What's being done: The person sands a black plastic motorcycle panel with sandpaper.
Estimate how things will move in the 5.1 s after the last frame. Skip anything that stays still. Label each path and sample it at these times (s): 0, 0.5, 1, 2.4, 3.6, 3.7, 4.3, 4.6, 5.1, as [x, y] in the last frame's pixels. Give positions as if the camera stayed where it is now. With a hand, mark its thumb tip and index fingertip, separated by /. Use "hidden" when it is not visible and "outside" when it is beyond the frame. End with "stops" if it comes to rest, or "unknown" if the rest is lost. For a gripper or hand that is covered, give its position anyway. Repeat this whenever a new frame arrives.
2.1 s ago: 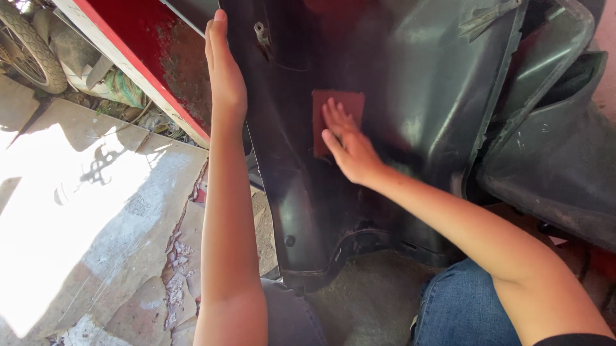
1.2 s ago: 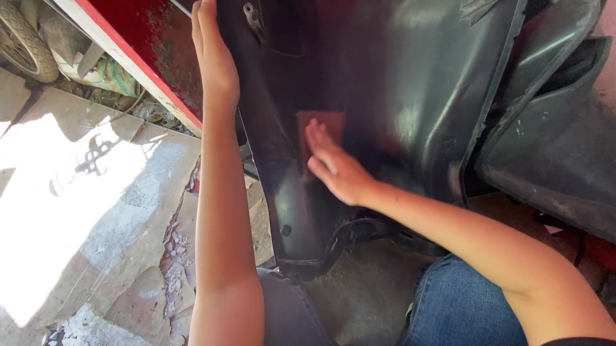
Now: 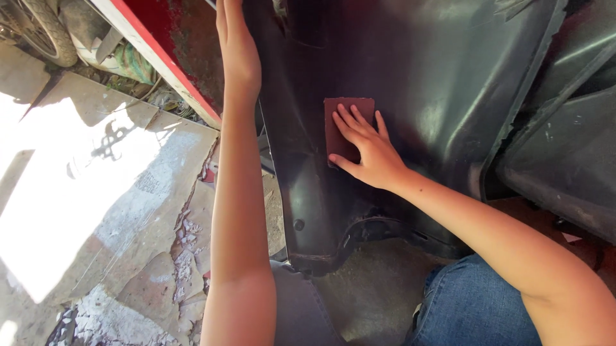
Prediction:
reddish-brown sandpaper sheet: [348, 131] [347, 131] [347, 131] [310, 132] [339, 175] [340, 175] [367, 137] [349, 153] [355, 149]
right hand: [332, 160]/[335, 114] [341, 152]/[333, 114] [342, 151]/[333, 113] [303, 154]/[305, 111] [328, 206]/[328, 163] [333, 195]/[333, 154] [357, 154]/[358, 121] [343, 175]/[335, 140] [343, 180]/[341, 137]

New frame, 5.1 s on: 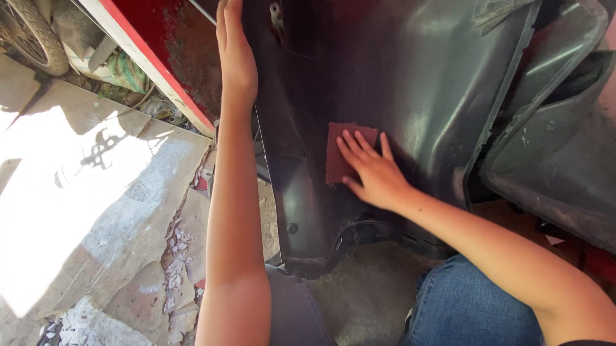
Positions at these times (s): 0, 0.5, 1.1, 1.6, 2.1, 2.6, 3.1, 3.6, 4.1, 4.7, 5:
reddish-brown sandpaper sheet: [351, 154] [342, 179] [343, 148] [361, 129] [371, 116] [381, 67] [380, 52] [372, 56] [404, 43] [391, 49] [315, 91]
left hand: [231, 7]/outside [234, 8]/outside [232, 8]/outside [235, 7]/[248, 3] [234, 10]/[247, 3] [239, 8]/[253, 15] [240, 3]/outside [246, 4]/[253, 12] [250, 3]/[261, 16] [249, 4]/[259, 21] [247, 7]/[258, 27]
right hand: [340, 185]/[337, 143] [336, 210]/[333, 162] [334, 179]/[336, 139] [343, 162]/[347, 122] [361, 139]/[357, 106] [370, 89]/[371, 54] [361, 72]/[372, 35] [346, 73]/[360, 39] [377, 64]/[392, 30] [371, 66]/[384, 33] [305, 109]/[317, 69]

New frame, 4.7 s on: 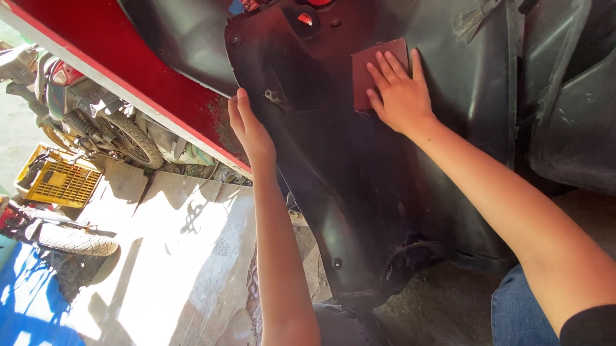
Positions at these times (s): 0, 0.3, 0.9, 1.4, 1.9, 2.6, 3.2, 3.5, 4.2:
reddish-brown sandpaper sheet: [380, 76] [313, 138] [341, 128] [315, 142] [297, 126] [309, 115] [320, 112] [342, 96] [363, 79]
left hand: [237, 93]/[251, 99] [237, 94]/[253, 103] [239, 94]/[254, 101] [238, 95]/[254, 98] [237, 95]/[251, 91] [238, 95]/[245, 90] [241, 95]/[241, 90] [241, 94]/[241, 86] [243, 92]/[257, 106]
right hand: [365, 97]/[369, 65] [307, 157]/[311, 118] [329, 144]/[334, 111] [309, 161]/[317, 119] [297, 137]/[299, 106] [305, 123]/[299, 103] [319, 116]/[316, 99] [316, 116]/[319, 87] [337, 96]/[352, 68]

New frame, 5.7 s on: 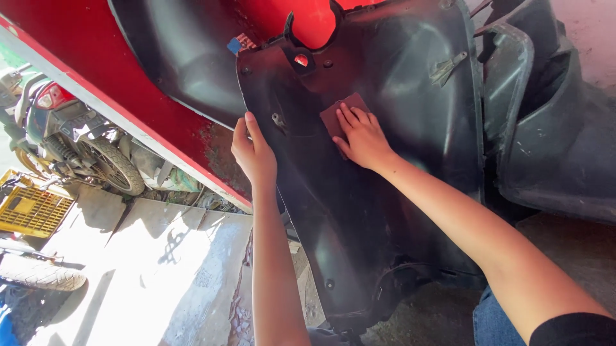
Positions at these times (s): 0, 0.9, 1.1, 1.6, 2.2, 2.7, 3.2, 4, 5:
reddish-brown sandpaper sheet: [346, 119] [380, 86] [362, 106] [384, 81] [407, 49] [397, 65] [381, 88] [381, 83] [299, 106]
right hand: [337, 138]/[344, 107] [360, 111]/[378, 74] [345, 125]/[365, 87] [363, 104]/[382, 66] [373, 86]/[397, 48] [374, 100]/[391, 60] [358, 119]/[374, 80] [359, 102]/[375, 70] [293, 115]/[304, 91]

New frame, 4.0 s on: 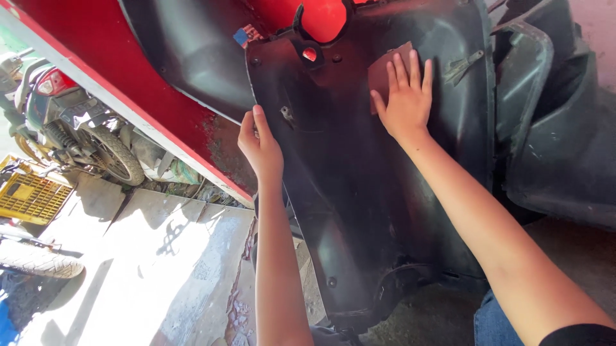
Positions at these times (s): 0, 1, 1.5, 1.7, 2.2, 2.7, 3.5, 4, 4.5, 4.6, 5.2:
reddish-brown sandpaper sheet: [394, 76] [309, 98] [357, 87] [386, 58] [400, 39] [405, 41] [343, 86] [315, 97] [300, 88] [308, 91] [308, 93]
left hand: [256, 107]/[264, 126] [255, 112]/[264, 132] [256, 114]/[266, 134] [256, 113]/[266, 133] [256, 114]/[266, 133] [257, 113]/[267, 133] [251, 116]/[263, 136] stops
right hand: [371, 95]/[389, 62] [303, 107]/[314, 82] [343, 101]/[353, 77] [368, 87]/[374, 58] [376, 70]/[392, 35] [376, 74]/[402, 40] [324, 102]/[342, 79] [301, 111]/[312, 84] [295, 111]/[300, 81] [304, 108]/[309, 84] [302, 113]/[310, 84]

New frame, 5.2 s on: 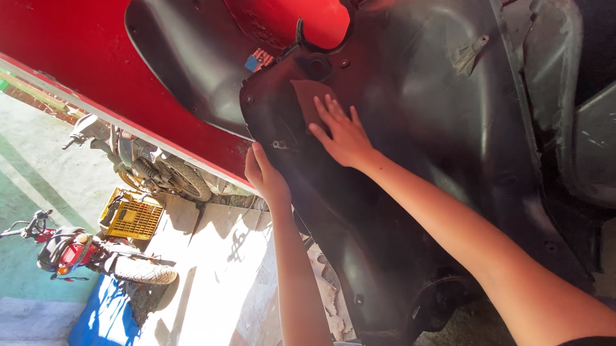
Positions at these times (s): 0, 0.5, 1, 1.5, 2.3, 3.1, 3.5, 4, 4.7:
reddish-brown sandpaper sheet: [315, 107] [310, 122] [299, 150] [302, 179] [328, 160] [342, 211] [369, 164] [389, 123] [388, 107]
left hand: [254, 144]/[271, 156] [254, 141]/[270, 151] [252, 140]/[268, 147] [252, 140]/[266, 148] [249, 137]/[262, 149] [244, 134]/[257, 148] [244, 133]/[258, 141] stops
right hand: [310, 129]/[316, 96] [310, 157]/[314, 117] [301, 181]/[306, 141] [293, 227]/[310, 170] [318, 188]/[328, 150] [343, 242]/[346, 194] [362, 198]/[365, 159] [373, 152]/[383, 120] [373, 140]/[382, 102]

